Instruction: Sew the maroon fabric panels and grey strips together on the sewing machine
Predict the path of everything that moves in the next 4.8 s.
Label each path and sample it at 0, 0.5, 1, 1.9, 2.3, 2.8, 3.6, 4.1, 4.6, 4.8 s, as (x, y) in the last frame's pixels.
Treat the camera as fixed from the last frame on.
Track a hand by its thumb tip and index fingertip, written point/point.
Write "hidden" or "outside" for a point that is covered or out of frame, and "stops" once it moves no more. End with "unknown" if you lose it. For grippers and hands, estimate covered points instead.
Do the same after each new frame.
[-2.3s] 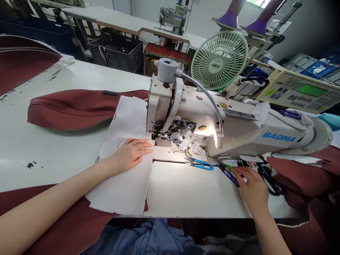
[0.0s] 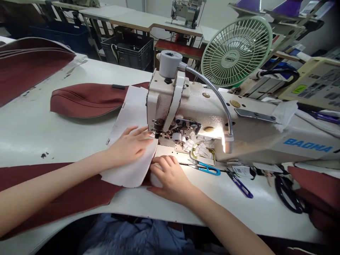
large maroon fabric assembly with grey backing: (125, 142) (123, 143) (125, 131) (115, 113) (113, 111) (114, 109) (105, 116) (40, 164) (76, 130) (72, 119)
left hand: (144, 147)/(154, 143) (139, 176)/(150, 170) (144, 158)/(153, 156) (152, 138)/(153, 139) (153, 135)/(153, 136) (153, 135)/(153, 137) (100, 119)/(88, 108) (58, 163)/(76, 152) (141, 129)/(141, 113) (124, 128)/(126, 116)
right hand: (149, 187)/(149, 169) (149, 186)/(147, 188) (155, 169)/(152, 167) (159, 151)/(155, 144) (160, 150)/(154, 143) (161, 150)/(155, 143) (160, 152)/(154, 147) (158, 154)/(153, 150) (158, 162)/(151, 155) (161, 247)/(147, 241)

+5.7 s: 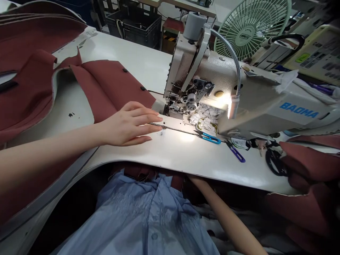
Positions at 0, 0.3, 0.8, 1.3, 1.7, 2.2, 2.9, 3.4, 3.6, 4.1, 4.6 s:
large maroon fabric assembly with grey backing: (88, 96) (88, 96) (88, 96) (88, 96) (88, 96) (88, 96) (88, 96) (96, 104) (99, 98) (98, 104) (99, 103)
curved maroon panel with white backing: hidden hidden hidden hidden hidden outside (110, 78) (122, 70) (132, 86) (137, 96) (138, 95)
left hand: (150, 137)/(161, 131) (152, 148)/(161, 143) (159, 225)/(177, 207) (136, 208)/(142, 198) (134, 215)/(152, 197) outside (132, 109)/(152, 95) (136, 68)/(144, 67) (153, 104)/(158, 106) (157, 112)/(162, 115) (158, 111)/(161, 116)

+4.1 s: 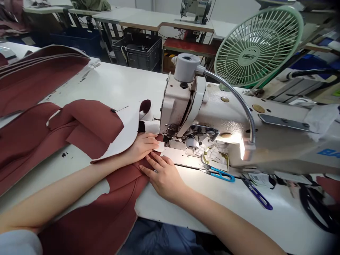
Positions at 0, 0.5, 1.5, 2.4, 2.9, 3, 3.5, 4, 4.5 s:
large maroon fabric assembly with grey backing: (90, 138) (92, 137) (94, 138) (96, 138) (97, 138) (97, 138) (98, 136) (98, 137) (97, 134)
curved maroon panel with white backing: (129, 131) (130, 130) (133, 128) (133, 122) (136, 120) (136, 120) (136, 115) (133, 110) (133, 113)
left hand: (153, 146)/(158, 148) (153, 145)/(158, 149) (157, 142)/(163, 146) (158, 141)/(163, 144) (162, 140)/(164, 143) (164, 143)/(164, 144) (165, 144)/(164, 145) (166, 145)/(164, 146) (147, 145)/(150, 138)
right hand: (149, 174)/(140, 167) (149, 175)/(141, 167) (156, 171)/(147, 164) (154, 177)/(147, 164) (156, 171)/(150, 159) (157, 170)/(151, 158) (161, 162)/(156, 152) stops

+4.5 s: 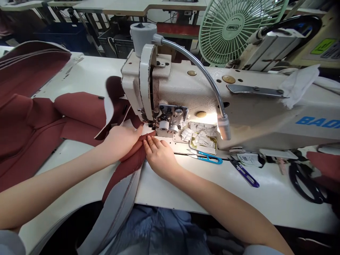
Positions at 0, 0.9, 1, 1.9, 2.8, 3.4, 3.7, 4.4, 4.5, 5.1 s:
large maroon fabric assembly with grey backing: (85, 129) (83, 130) (83, 130) (89, 136) (71, 132) (73, 133) stops
curved maroon panel with white backing: (113, 103) (116, 106) (117, 106) (94, 97) (89, 97) stops
left hand: (132, 134)/(136, 128) (144, 136)/(146, 138) (144, 137)/(146, 139) (146, 140)/(146, 138) (145, 137)/(146, 143) (148, 136)/(145, 138) (148, 138)/(143, 140) (148, 139)/(147, 143) stops
right hand: (148, 151)/(144, 141) (146, 153)/(143, 144) (146, 152)/(143, 145) (211, 152)/(207, 149) (150, 139)/(149, 140) (154, 144)/(143, 137) (155, 134)/(154, 141) (148, 139)/(152, 143) (148, 139)/(152, 143) (153, 138)/(155, 142)

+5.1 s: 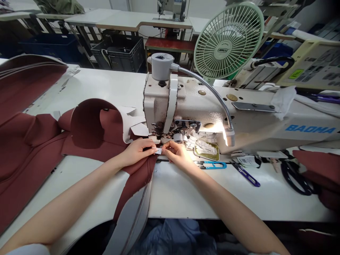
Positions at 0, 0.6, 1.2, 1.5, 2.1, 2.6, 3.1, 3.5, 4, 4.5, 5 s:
large maroon fabric assembly with grey backing: (85, 150) (87, 149) (85, 148) (86, 150) (89, 151) (87, 151) (90, 151) (92, 149) (92, 148) (95, 148) (95, 144)
curved maroon panel with white backing: (101, 112) (100, 112) (102, 110) (101, 111) (101, 111) (99, 111) (100, 111) (102, 106) (107, 102) (85, 174) (91, 174)
small white label: (158, 151) (158, 150) (157, 144) (156, 141) (157, 143) (157, 145) hidden hidden hidden hidden hidden
left hand: (157, 149)/(154, 154) (157, 148)/(152, 155) (153, 140)/(151, 143) (153, 147)/(153, 148) (154, 147)/(155, 148) (155, 152)/(157, 153) (158, 149)/(159, 151) (156, 147)/(155, 150) (156, 147)/(154, 151) (121, 176)/(120, 159) (132, 167)/(146, 164)
right hand: (162, 150)/(163, 152) (162, 149)/(163, 153) (161, 144)/(162, 146) (161, 143)/(161, 145) (163, 143)/(162, 144) (161, 143)/(163, 144) (160, 162)/(156, 159) (160, 159)/(158, 154) (158, 161)/(155, 161) (168, 171)/(156, 169) (164, 179)/(160, 179)

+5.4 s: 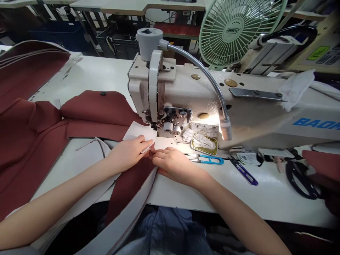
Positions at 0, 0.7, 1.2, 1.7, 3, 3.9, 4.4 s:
large maroon fabric assembly with grey backing: (88, 130) (90, 126) (92, 124) (94, 121) (89, 117) (84, 117) (85, 117)
curved maroon panel with white backing: (90, 157) (96, 150) (98, 145) (93, 142) (99, 129) (100, 130) (104, 131)
left hand: (146, 149)/(151, 143) (150, 140)/(151, 140) (152, 136)/(150, 139) (154, 135)/(151, 138) (148, 137)/(148, 138) (145, 147)/(148, 141) (153, 137)/(154, 139)
right hand: (158, 167)/(157, 168) (160, 165)/(156, 157) (156, 159)/(151, 146) (151, 147)/(150, 139) (134, 149)/(136, 143) (131, 167)/(130, 164) (134, 161)/(131, 157)

